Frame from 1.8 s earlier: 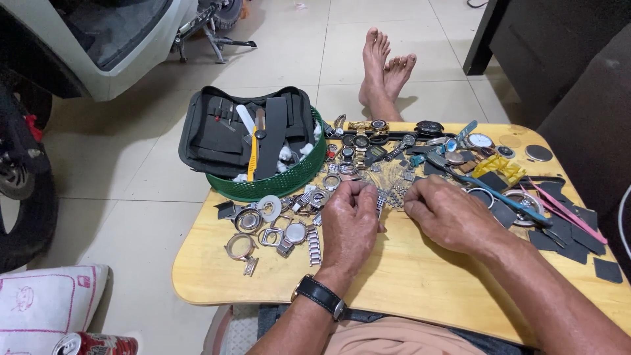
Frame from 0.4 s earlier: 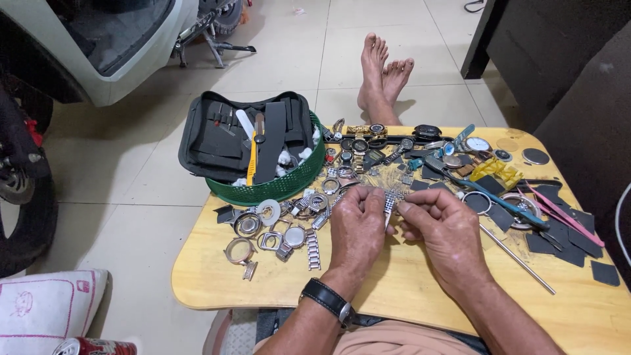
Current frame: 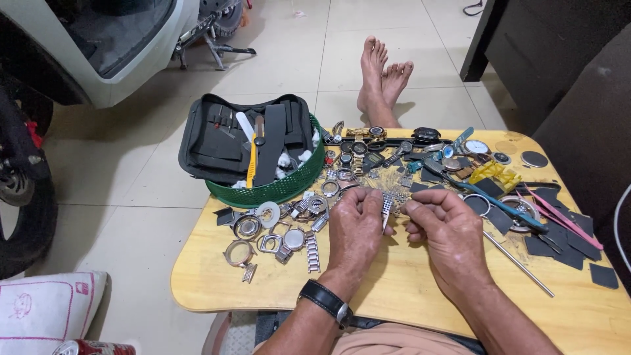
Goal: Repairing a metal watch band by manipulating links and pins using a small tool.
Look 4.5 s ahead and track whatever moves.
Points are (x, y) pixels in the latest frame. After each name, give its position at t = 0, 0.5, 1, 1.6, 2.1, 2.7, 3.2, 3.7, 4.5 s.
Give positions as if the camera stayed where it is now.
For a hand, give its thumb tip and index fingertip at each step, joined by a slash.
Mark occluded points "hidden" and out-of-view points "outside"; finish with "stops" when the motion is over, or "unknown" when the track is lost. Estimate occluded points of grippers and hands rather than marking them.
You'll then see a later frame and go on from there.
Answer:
right hand: (411, 210)/(412, 198) (411, 209)/(412, 197) (406, 204)/(414, 196) (418, 209)/(406, 185) (414, 213)/(403, 189) (411, 212)/(412, 188) stops

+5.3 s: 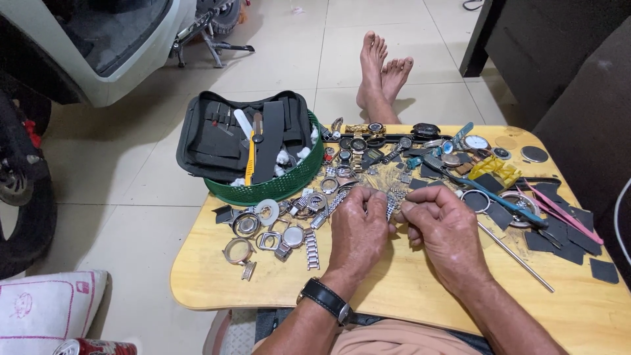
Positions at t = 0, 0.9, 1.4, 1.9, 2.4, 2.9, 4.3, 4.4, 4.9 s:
silver metal link watch band: (391, 205) (393, 207) (392, 212) (391, 216) (391, 228) (391, 228) (391, 228) (391, 228) (368, 207)
small hammer with thin metal handle: (512, 253) (512, 253) (512, 253) (512, 253) (462, 207) (460, 204) (426, 224) (425, 224) (474, 207)
left hand: (380, 196)/(388, 205) (384, 197)/(391, 208) (390, 206)/(396, 212) (395, 217)/(397, 222) (395, 227)/(394, 227) (396, 228)/(396, 227) (396, 229)/(397, 230) (396, 230)/(397, 229) (384, 203)/(382, 189)
right hand: (405, 206)/(410, 197) (407, 202)/(404, 193) (404, 207)/(398, 196) (446, 198)/(444, 218) (474, 220)/(483, 230) (474, 215)/(482, 223) (443, 237)/(447, 237) (441, 236)/(445, 237) (492, 214)/(498, 218)

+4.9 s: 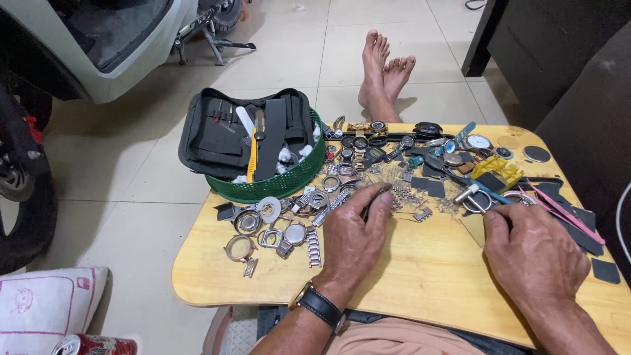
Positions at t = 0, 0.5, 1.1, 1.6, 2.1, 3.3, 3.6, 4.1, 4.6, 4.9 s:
silver metal link watch band: (371, 204) (368, 203) (368, 199) (369, 207) (384, 215) (392, 215) (396, 224) (397, 229) stops
small hammer with thin metal handle: (478, 205) (517, 249) stops
left hand: (387, 201)/(386, 187) (377, 201)/(377, 184) (365, 200)/(348, 175) (357, 195)/(355, 179) (379, 205)/(375, 185) (389, 212)/(385, 198) (392, 219)/(387, 204) (394, 218)/(395, 208) (394, 214)/(394, 208) (392, 213)/(392, 208)
right hand: (496, 213)/(502, 217) (440, 211)/(441, 205) (392, 210)/(390, 203) (391, 214)/(390, 211) (410, 198)/(408, 185) (401, 206)/(399, 196) (408, 213)/(391, 193) (415, 201)/(409, 184) (403, 206)/(409, 194) (400, 214)/(405, 200)

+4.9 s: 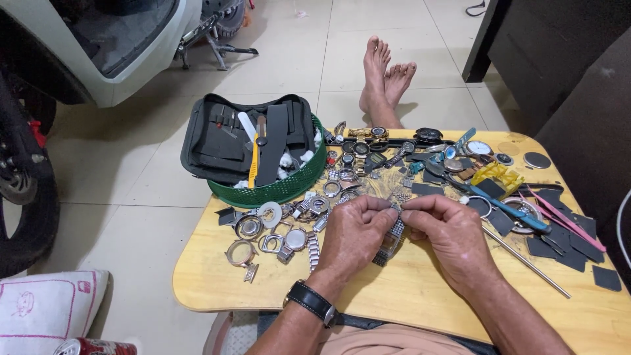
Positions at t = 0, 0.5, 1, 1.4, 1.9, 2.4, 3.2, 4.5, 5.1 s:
silver metal link watch band: (393, 232) (391, 231) (387, 229) (378, 221) (379, 220) (379, 221) (381, 223) (389, 217) (389, 217)
tiny metal link pin: hidden hidden hidden (405, 223) hidden hidden hidden (402, 208) (402, 209)
left hand: (391, 216)/(392, 210) (390, 214)/(389, 211) (378, 210)/(383, 216) (367, 198)/(375, 202) (369, 199)/(376, 204) (369, 197)/(376, 203) (371, 198)/(378, 204) (381, 198)/(388, 207) (381, 201)/(389, 209)
right hand: (399, 217)/(404, 203) (400, 221)/(404, 200) (410, 212)/(408, 199) (418, 220)/(413, 210) (419, 223)/(415, 227) (414, 221)/(412, 221) (420, 206)/(419, 204) (412, 211)/(423, 193) (411, 211)/(422, 195)

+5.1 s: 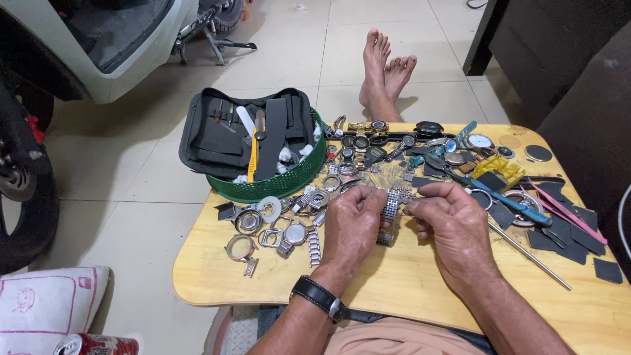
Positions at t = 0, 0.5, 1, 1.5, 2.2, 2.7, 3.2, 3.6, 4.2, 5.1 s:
right hand: (411, 207)/(422, 190) (417, 202)/(415, 185) (408, 201)/(405, 201) (412, 203)/(409, 198) (411, 207)/(419, 192) (409, 207)/(418, 193) (410, 210)/(418, 194) (414, 209)/(419, 194) (414, 209)/(419, 195) (411, 202)/(412, 187)

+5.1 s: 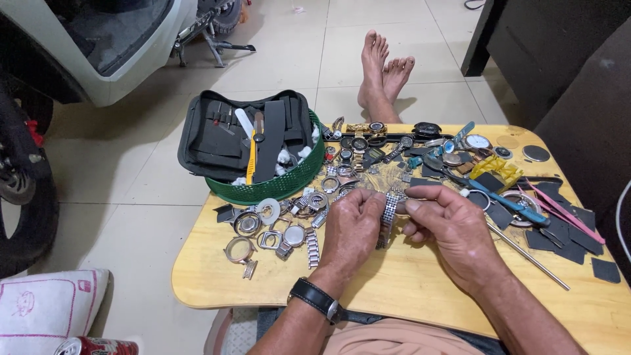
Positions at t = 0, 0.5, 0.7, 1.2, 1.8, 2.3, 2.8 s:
small hammer with thin metal handle: (516, 244) (516, 244) (516, 244) (464, 203) (423, 212) (415, 216) (414, 217)
left hand: (379, 198)/(386, 210) (393, 217)/(404, 220) (399, 226)/(403, 232) (395, 223)/(392, 226) stops
right hand: (409, 204)/(410, 189) (411, 219)/(404, 208) (407, 222)/(404, 215) (468, 209)/(477, 210) (431, 223)/(432, 220) (427, 224)/(427, 223) (426, 228)/(426, 226)

